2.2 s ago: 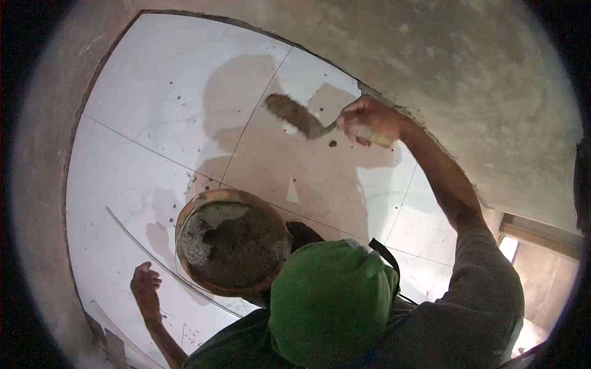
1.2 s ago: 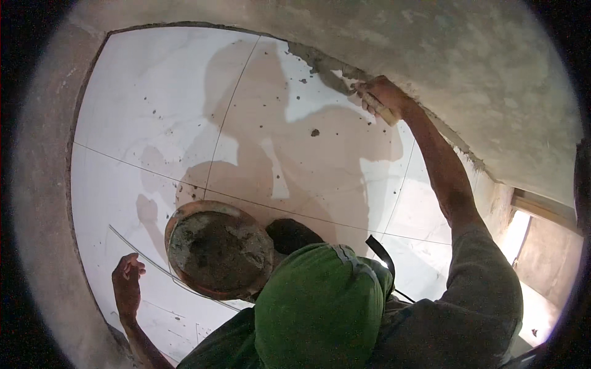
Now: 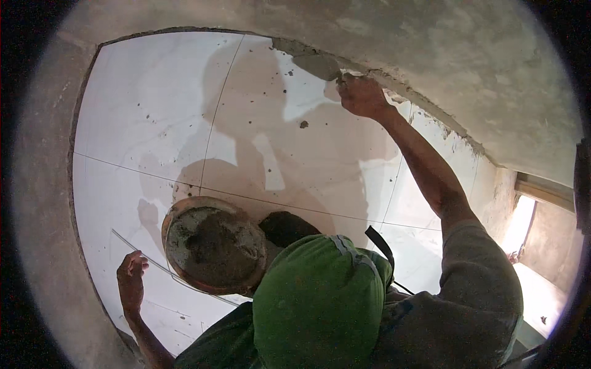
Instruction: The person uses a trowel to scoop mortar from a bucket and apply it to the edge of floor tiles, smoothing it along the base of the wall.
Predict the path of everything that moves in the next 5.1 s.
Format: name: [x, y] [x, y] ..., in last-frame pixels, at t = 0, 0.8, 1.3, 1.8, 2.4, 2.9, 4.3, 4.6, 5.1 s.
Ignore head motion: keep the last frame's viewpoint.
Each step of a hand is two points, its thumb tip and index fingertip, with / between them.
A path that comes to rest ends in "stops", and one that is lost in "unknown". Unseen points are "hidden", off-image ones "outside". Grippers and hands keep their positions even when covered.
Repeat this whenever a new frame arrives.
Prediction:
metal trowel with wooden handle: [326, 69] [313, 53] [318, 48] [360, 65] [397, 78] [198, 237] [216, 140] [251, 75] [274, 54]
left hand: [137, 259]/[141, 255] [134, 263]/[137, 258] [135, 269]/[137, 264] [136, 264]/[138, 261] [144, 262]/[145, 258] [151, 262]/[151, 257] [151, 271]/[152, 265] [152, 275]/[154, 270] [152, 265]/[154, 261]
right hand: [345, 88]/[349, 85] [330, 76]/[335, 72] [338, 77]/[340, 69] [378, 92]/[381, 85] [405, 105]/[405, 99] [234, 229]/[220, 222] [254, 139]/[260, 139] [271, 69]/[277, 74] [293, 79]/[295, 67]

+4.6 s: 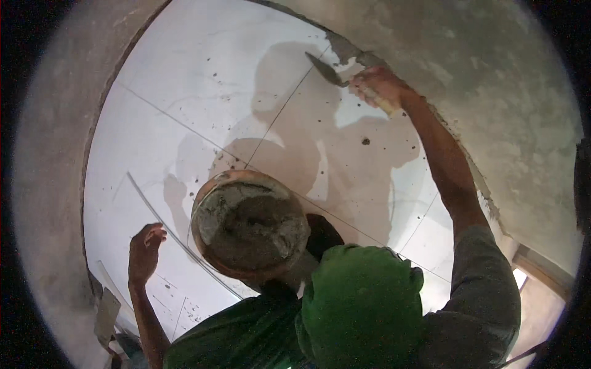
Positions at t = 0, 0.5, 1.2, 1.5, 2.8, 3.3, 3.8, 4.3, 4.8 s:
metal trowel with wooden handle: [334, 77] [359, 67] [368, 57] [385, 59] [164, 93] [156, 60] [192, 35] [118, 137] [121, 129]
orange bucket of mortar: [249, 225] [249, 225] [249, 225] [249, 225] [160, 158] [128, 140] [117, 144] [113, 146] [117, 144]
left hand: [161, 233]/[163, 229] [164, 223]/[166, 219] [163, 230]/[164, 226] [168, 221]/[170, 220] [120, 163]/[123, 165] [109, 155]/[108, 150] [98, 162]/[104, 156] stops
right hand: [356, 79]/[358, 86] [369, 96]/[373, 87] [380, 82]/[385, 73] [391, 82]/[396, 75] [169, 106]/[178, 110] [166, 74]/[176, 73] [201, 53]/[211, 52] [118, 139]/[128, 130] [120, 130]/[133, 133]

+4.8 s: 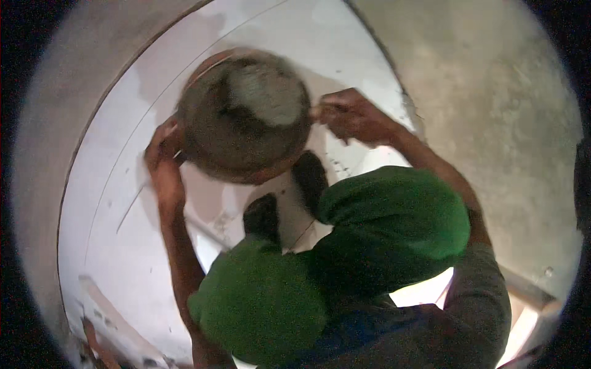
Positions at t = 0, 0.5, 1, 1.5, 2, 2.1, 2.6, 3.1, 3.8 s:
metal trowel with wooden handle: [291, 106] [368, 102] [402, 97] [392, 95] [413, 107] [411, 110] [405, 93] [311, 71] [288, 94]
left hand: [168, 129]/[178, 118] [138, 140]/[135, 137] [140, 68]/[135, 65] [178, 61]/[160, 70] [160, 62]/[145, 70] [158, 61]/[143, 68] [170, 45]/[151, 53] [163, 126]/[164, 120] [184, 112]/[191, 119]
right hand: [313, 114]/[324, 127] [389, 112]/[387, 118] [408, 107]/[405, 114] [391, 116]/[395, 112] [413, 126]/[417, 123] [413, 129]/[416, 126] [407, 114]/[409, 112] [356, 91]/[351, 81] [314, 89]/[317, 85]

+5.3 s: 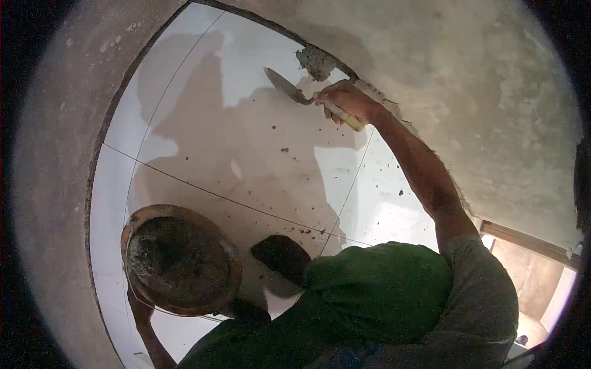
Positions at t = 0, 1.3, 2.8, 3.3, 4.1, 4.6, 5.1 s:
metal trowel with wooden handle: [297, 95] [216, 247] [345, 127] [340, 81] [318, 94] [337, 83] [332, 103]
left hand: [146, 286]/[135, 274] [128, 260]/[139, 235] [79, 270]/[81, 257] [96, 285]/[98, 273] [96, 297]/[99, 286] [103, 296]/[103, 284] [99, 287]/[104, 278]
right hand: [320, 98]/[324, 107] [242, 257]/[243, 246] [365, 128]/[365, 134] [356, 97]/[357, 93] [337, 94]/[336, 104] [347, 100]/[354, 103] [354, 111]/[353, 120]

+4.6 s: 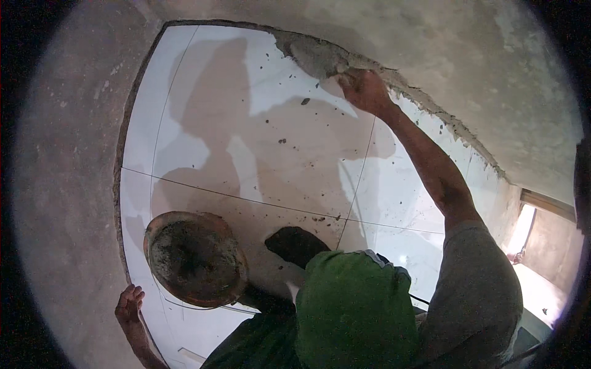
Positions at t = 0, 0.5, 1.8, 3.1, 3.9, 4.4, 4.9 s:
metal trowel with wooden handle: [323, 65] [321, 87] [370, 65] [377, 72] [359, 75] [354, 54] [317, 56]
left hand: [131, 294]/[133, 285] [128, 287]/[134, 280] [136, 287]/[139, 280] stops
right hand: [337, 80]/[349, 82] [346, 89]/[349, 100] [390, 96]/[391, 89] [393, 101]/[396, 98] [379, 105]/[380, 101] [374, 81]/[375, 72] [332, 76]/[339, 71]

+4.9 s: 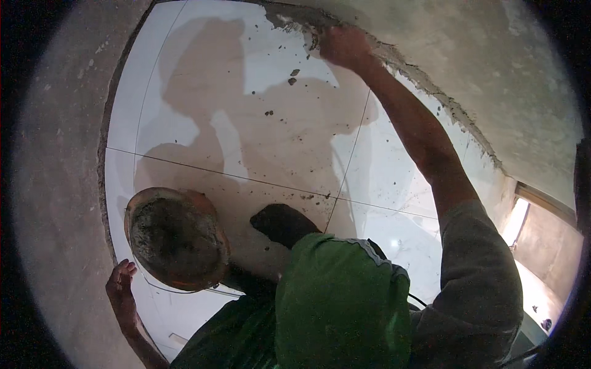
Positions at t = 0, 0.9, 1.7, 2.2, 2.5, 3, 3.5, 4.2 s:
metal trowel with wooden handle: [309, 28] [395, 54] [410, 71] [314, 73] [152, 207] [147, 226] [203, 227] [181, 161]
orange bucket of mortar: [176, 238] [176, 238] [176, 238] [176, 238] [176, 238] [177, 233] [183, 228] [186, 227]
left hand: [123, 270]/[126, 262] [124, 269]/[126, 262] [121, 269]/[125, 265] [127, 259]/[122, 246] [143, 265]/[142, 251] [134, 250]/[149, 254] [135, 242]/[149, 244] [140, 259]/[153, 265]
right hand: [324, 48]/[332, 43] [405, 81]/[405, 76] [427, 100]/[427, 91] [345, 105]/[345, 100] [194, 196]/[180, 187] [168, 215]/[147, 211] [218, 234]/[225, 224] [213, 141]/[227, 145]

